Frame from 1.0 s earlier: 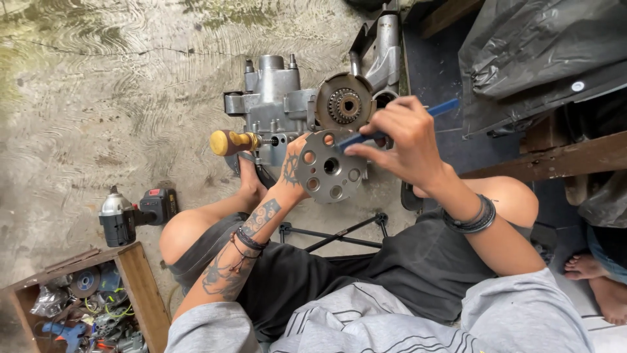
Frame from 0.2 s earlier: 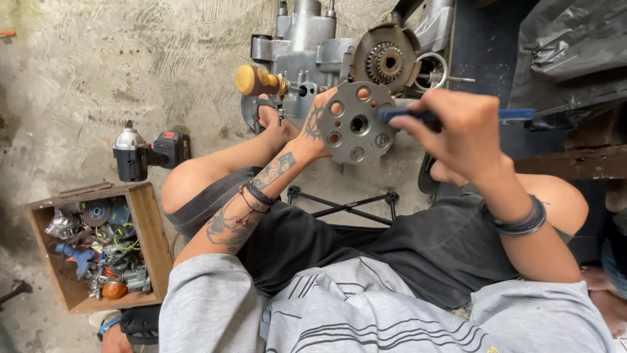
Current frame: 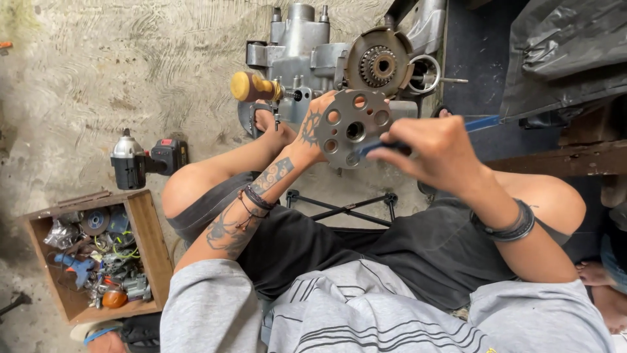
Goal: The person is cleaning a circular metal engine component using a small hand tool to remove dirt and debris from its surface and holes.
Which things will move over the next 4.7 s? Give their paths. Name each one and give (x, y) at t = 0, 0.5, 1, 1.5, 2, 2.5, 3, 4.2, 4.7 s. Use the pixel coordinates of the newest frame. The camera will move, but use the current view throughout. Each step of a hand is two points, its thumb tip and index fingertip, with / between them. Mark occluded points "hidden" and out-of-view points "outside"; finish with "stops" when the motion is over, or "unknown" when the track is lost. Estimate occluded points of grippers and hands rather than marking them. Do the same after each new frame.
round metal plate with holes: (356, 129) (355, 128) (354, 127) (355, 130) (356, 130) (358, 129) (358, 128) (388, 111) (345, 124)
blue-handled wire brush: (429, 137) (437, 128) (410, 151) (386, 180) (383, 195) (407, 168) (389, 176) (425, 153) (381, 160)
left hand: (367, 114)/(358, 115) (372, 116)/(366, 111) (366, 114)/(354, 118) (372, 115)/(357, 120) (373, 114)/(355, 120) (377, 115)/(356, 122) (374, 113)/(349, 121) (355, 146)/(342, 131) (338, 139)/(350, 95)
right hand: (374, 153)/(389, 145) (386, 131)/(404, 125) (392, 131)/(402, 111) (374, 151)/(376, 127) (372, 169)/(374, 149) (396, 145)/(396, 124) (366, 152)/(362, 137) (433, 125)/(423, 133) (382, 130)/(379, 143)

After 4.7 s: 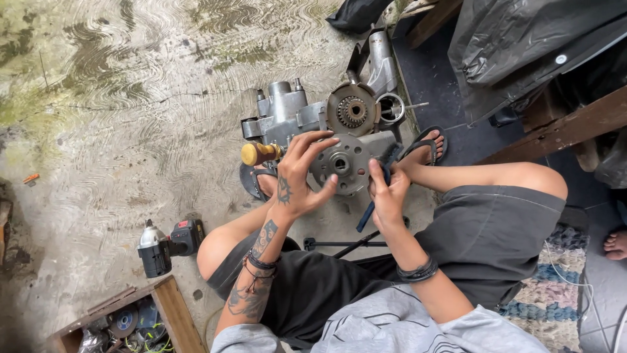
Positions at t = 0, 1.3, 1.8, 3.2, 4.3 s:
round metal plate with holes: (341, 164) (346, 163) (345, 164) (357, 108) (353, 107)
blue-handled wire brush: (380, 186) (389, 190) (402, 195) (406, 110) (409, 147)
left hand: (339, 175)/(339, 141) (326, 152)/(347, 121) (343, 134)/(341, 127) (335, 117)/(328, 101) (329, 135)/(331, 145)
right hand: (373, 161)/(374, 172) (380, 175)/(375, 152) (388, 178)/(394, 162) (392, 95)/(402, 77) (364, 154)/(381, 149)

